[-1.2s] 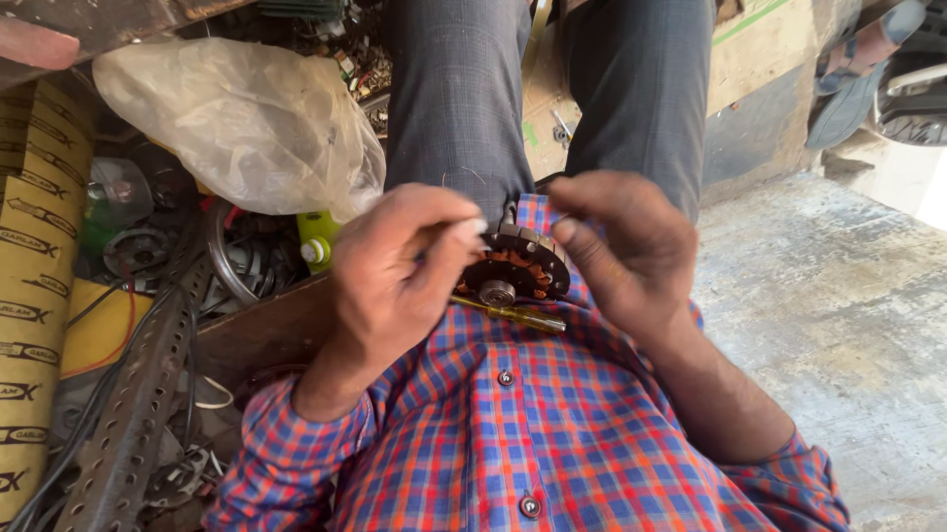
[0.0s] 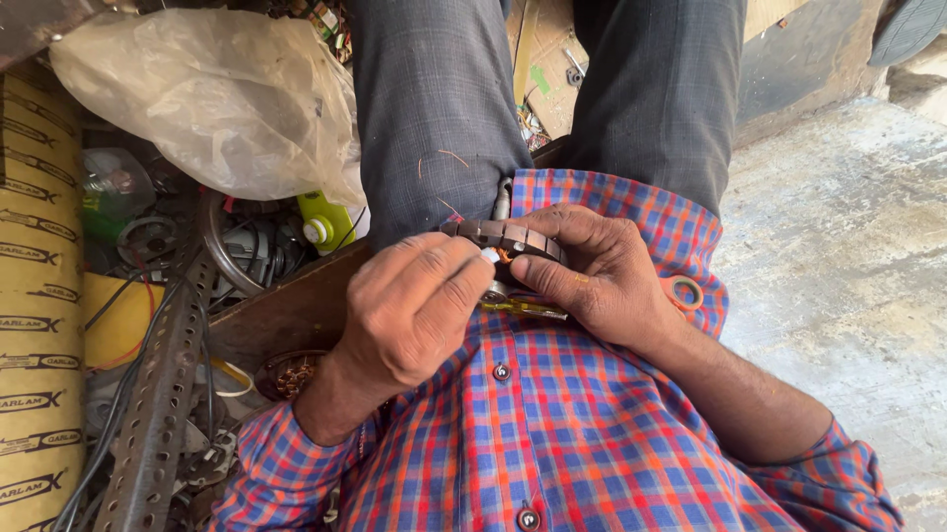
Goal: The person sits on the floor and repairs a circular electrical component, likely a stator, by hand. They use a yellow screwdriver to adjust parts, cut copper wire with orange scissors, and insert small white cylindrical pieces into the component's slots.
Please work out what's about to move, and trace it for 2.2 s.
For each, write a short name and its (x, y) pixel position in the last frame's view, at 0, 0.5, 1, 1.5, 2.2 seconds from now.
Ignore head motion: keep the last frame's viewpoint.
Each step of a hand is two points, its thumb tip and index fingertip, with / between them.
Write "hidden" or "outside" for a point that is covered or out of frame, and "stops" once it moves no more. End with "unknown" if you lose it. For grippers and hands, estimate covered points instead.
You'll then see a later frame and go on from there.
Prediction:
round metal stator with copper windings: (506, 248) (512, 252) (513, 253) (506, 255) (496, 279)
small white cylindrical piece: (490, 254) (490, 265) (500, 260) (499, 273) (499, 290)
left hand: (474, 265)/(480, 252) (460, 272)/(483, 263) (496, 285)/(499, 257) (508, 291)/(504, 274) (489, 292)/(472, 260)
right hand: (519, 267)/(507, 235) (520, 272)/(508, 242) (515, 278)/(511, 249) (515, 280)/(509, 253) (507, 301)/(508, 269)

